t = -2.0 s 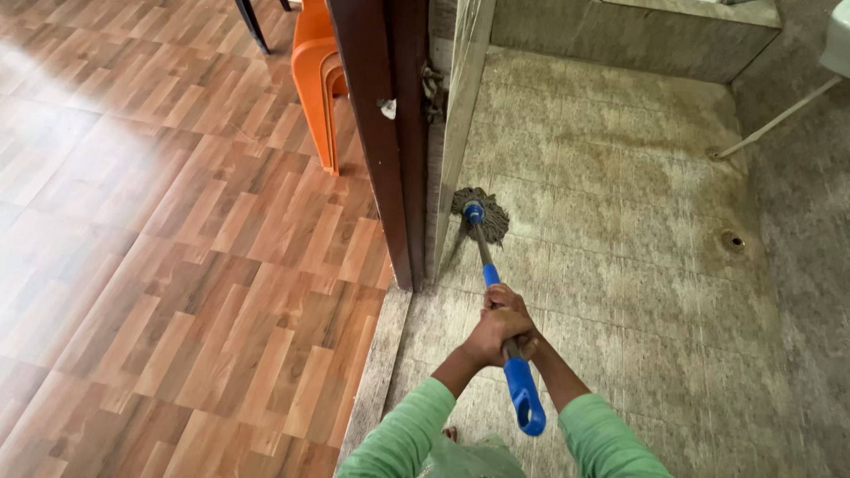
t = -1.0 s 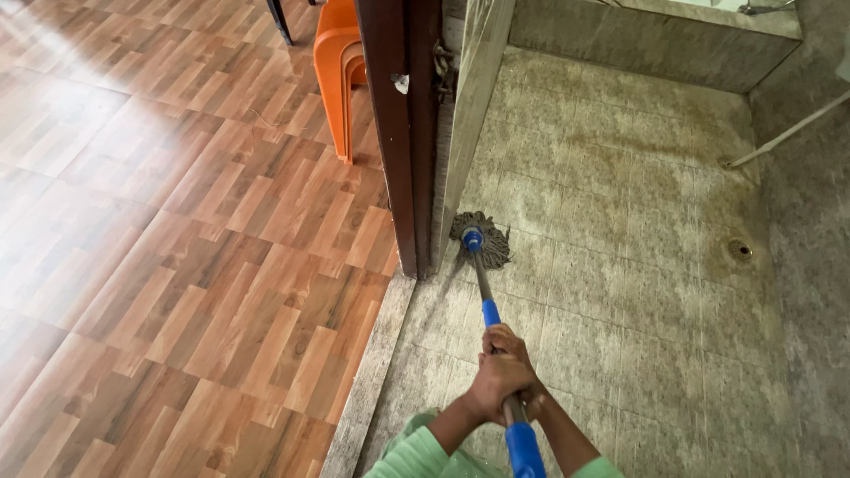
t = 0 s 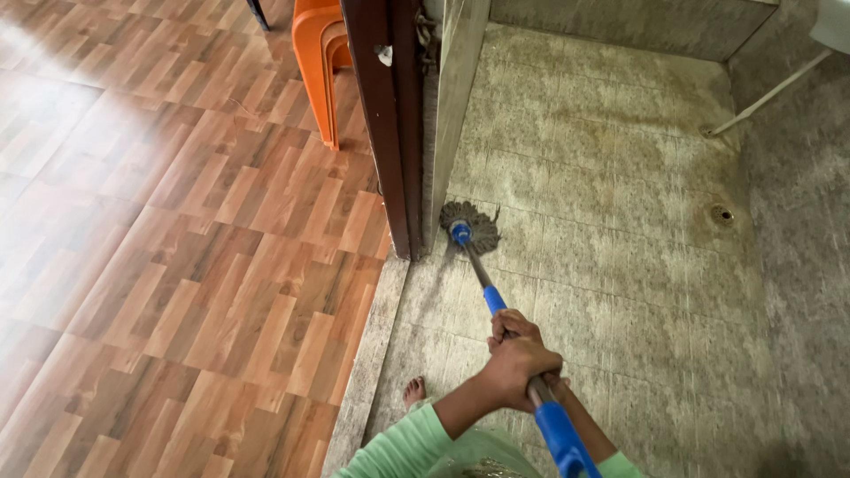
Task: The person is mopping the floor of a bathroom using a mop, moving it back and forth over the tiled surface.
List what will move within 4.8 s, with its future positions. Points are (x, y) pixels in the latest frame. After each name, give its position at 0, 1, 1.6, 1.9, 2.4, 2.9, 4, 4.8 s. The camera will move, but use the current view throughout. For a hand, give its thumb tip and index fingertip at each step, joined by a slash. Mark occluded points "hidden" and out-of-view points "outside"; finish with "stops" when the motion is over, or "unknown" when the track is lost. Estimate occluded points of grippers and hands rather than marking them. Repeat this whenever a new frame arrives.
string mop with blue and steel handle: (493, 299) (504, 271) (506, 285) (495, 221) (490, 199) (491, 274) (488, 289) (491, 239)
left hand: (561, 391)/(544, 380) (546, 344)/(542, 340) (572, 372)/(558, 365) (551, 293)/(542, 287) (518, 262)/(514, 259) (542, 351)/(534, 348) (534, 374)/(532, 363) (528, 289)/(521, 288)
right hand: (500, 320)/(504, 320) (502, 288)/(501, 296) (504, 319)/(514, 318) (496, 262)/(503, 261) (484, 226)/(481, 230) (491, 298)/(493, 312) (480, 328)/(486, 322) (490, 254)/(485, 258)

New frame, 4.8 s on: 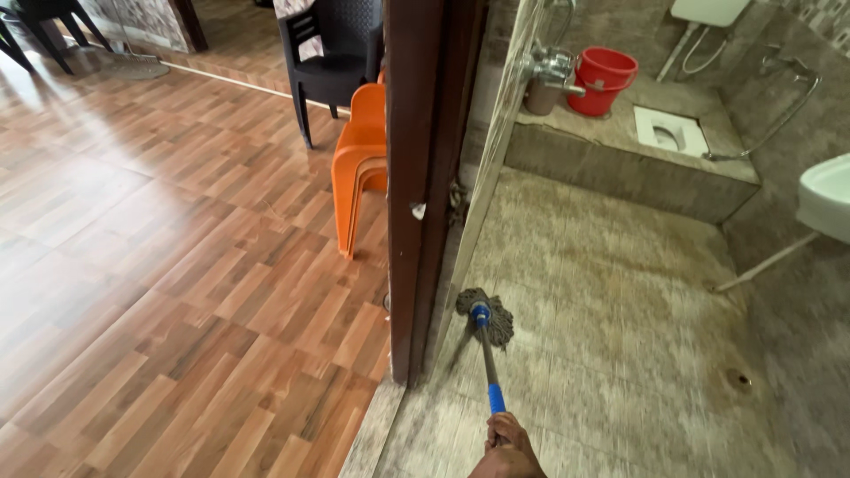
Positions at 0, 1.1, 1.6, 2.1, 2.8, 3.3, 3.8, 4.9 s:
string mop with blue and steel handle: (495, 397) (483, 417) (487, 366) (481, 415) (466, 418) (462, 440) (496, 337) (507, 307)
left hand: (534, 468)/(526, 465) outside (528, 439)/(520, 432) outside outside outside (542, 393)/(524, 388) (535, 371)/(530, 363)
right hand: (493, 413)/(488, 415) (483, 456)/(487, 443) (484, 386)/(481, 396) (485, 436)/(478, 447) (478, 446)/(467, 452) (466, 462)/(452, 470) (497, 360)/(496, 370) (505, 337)/(497, 334)

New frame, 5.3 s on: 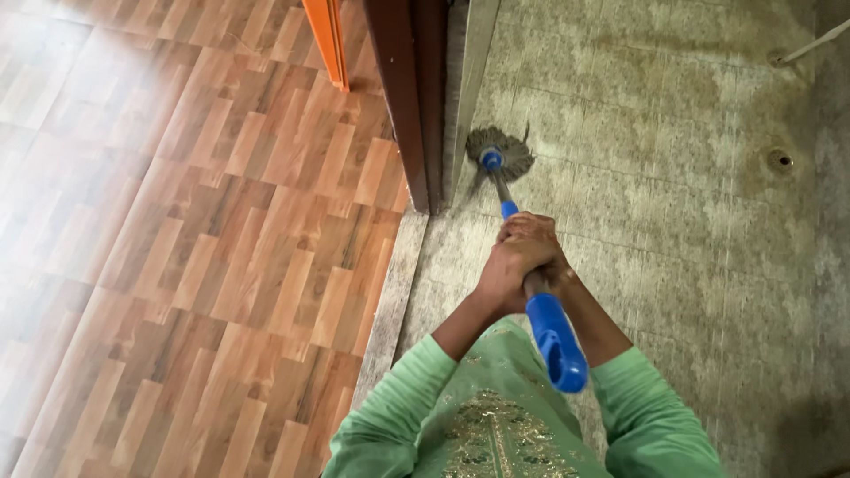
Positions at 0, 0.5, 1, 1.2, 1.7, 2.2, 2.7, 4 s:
string mop with blue and steel handle: (509, 210) (496, 226) (557, 243) (579, 274) (596, 220) (618, 147) (687, 96) (666, 175)
left hand: (557, 280)/(550, 270) (515, 289)/(507, 297) (602, 300)/(587, 312) (643, 352)/(621, 360) (656, 294)/(640, 304) (671, 215)/(659, 218) (774, 163)/(767, 162) (763, 241)/(752, 238)
right hand: (505, 243)/(502, 242) (477, 264)/(483, 263) (515, 278)/(527, 279) (536, 314)/(544, 321) (559, 263)/(568, 271) (588, 191)/(599, 198) (679, 131)/(685, 145) (649, 211)/(657, 217)

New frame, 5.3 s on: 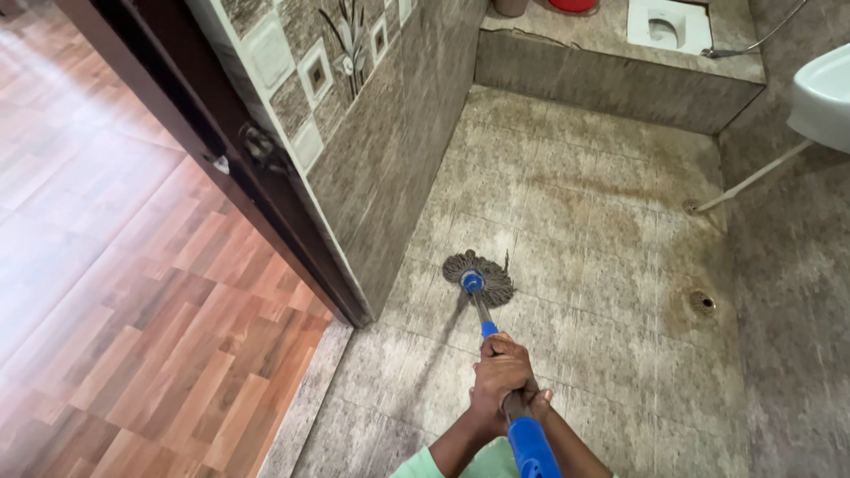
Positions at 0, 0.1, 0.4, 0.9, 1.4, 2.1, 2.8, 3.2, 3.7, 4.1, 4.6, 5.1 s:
string mop with blue and steel handle: (489, 329) (489, 322) (493, 254) (496, 262) (494, 325) (485, 298) (485, 356) (484, 278) (493, 196) (477, 234) (383, 362) (403, 338)
left hand: (548, 393)/(522, 395) (547, 381)/(523, 384) (545, 306)/(527, 309) (533, 315)/(518, 317) (557, 400)/(536, 401) (525, 358)/(510, 361) (552, 436)/(531, 443) (535, 338)/(517, 341) (522, 237)/(512, 236) (506, 285)/(495, 287) (440, 441)/(414, 441) (443, 408)/(426, 408)
right hand: (482, 355)/(488, 358) (487, 347)/(493, 351) (495, 284)/(499, 294) (495, 278)/(495, 290) (494, 348)/(500, 353) (481, 317)/(485, 327) (479, 390)/(492, 388) (479, 319)/(487, 312) (492, 214)/(493, 227) (473, 263)/(474, 265) (440, 399)/(412, 396) (417, 346)/(412, 355)

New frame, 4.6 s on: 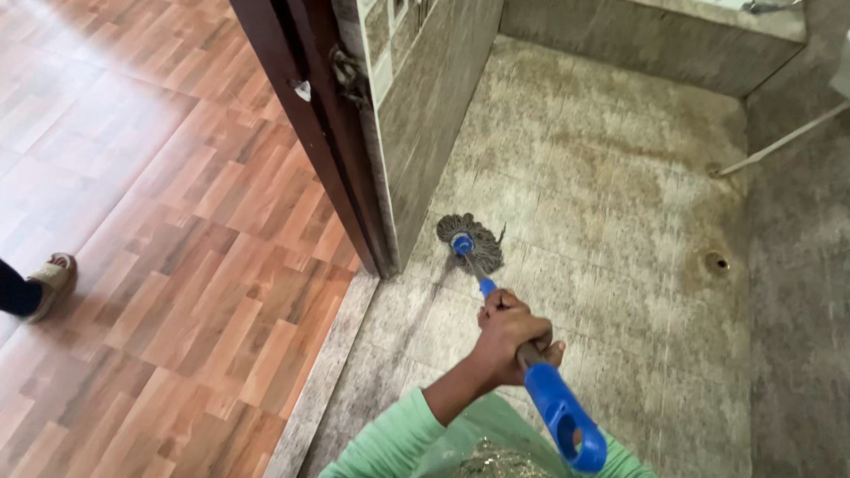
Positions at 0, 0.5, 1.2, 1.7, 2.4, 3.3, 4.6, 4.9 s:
string mop with blue and steel handle: (487, 287) (490, 273) (486, 352) (449, 334) (402, 295) (450, 250) (408, 287) (429, 238)
left hand: (559, 351)/(533, 352) (537, 333)/(521, 333) (555, 444)/(539, 442) (502, 417)/(483, 413) (422, 371)/(407, 365) (482, 324)/(469, 320) (438, 364)/(419, 362) (466, 298)/(451, 297)
right hand: (540, 323)/(509, 321) (500, 282)/(492, 292) (503, 384)/(498, 384) (459, 351)/(459, 352) (405, 316)/(408, 315) (449, 280)/(455, 277) (430, 319)/(434, 314) (445, 272)/(447, 270)

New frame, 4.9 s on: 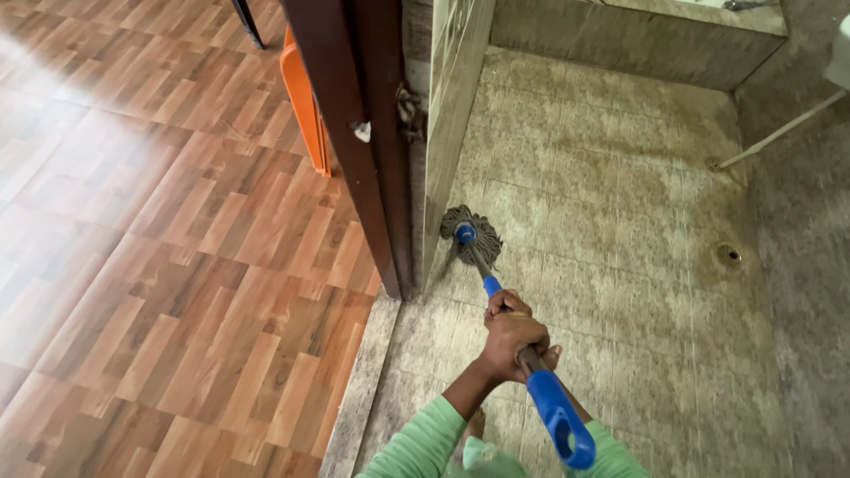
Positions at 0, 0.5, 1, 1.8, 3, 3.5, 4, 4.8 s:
string mop with blue and steel handle: (491, 285) (495, 286) (479, 358) (513, 277) (458, 389) (476, 416) (488, 411) (482, 297)
left hand: (552, 353)/(535, 352) (531, 353)/(519, 353) (533, 432)/(509, 433) (568, 340)/(550, 338) outside outside outside (529, 375)/(513, 368)
right hand: (502, 317)/(503, 314) (496, 300)/(492, 309) (484, 371)/(481, 364) (518, 299)/(516, 303) (499, 412)/(481, 410) (507, 413)/(493, 419) (496, 415)/(499, 419) (485, 318)/(482, 322)

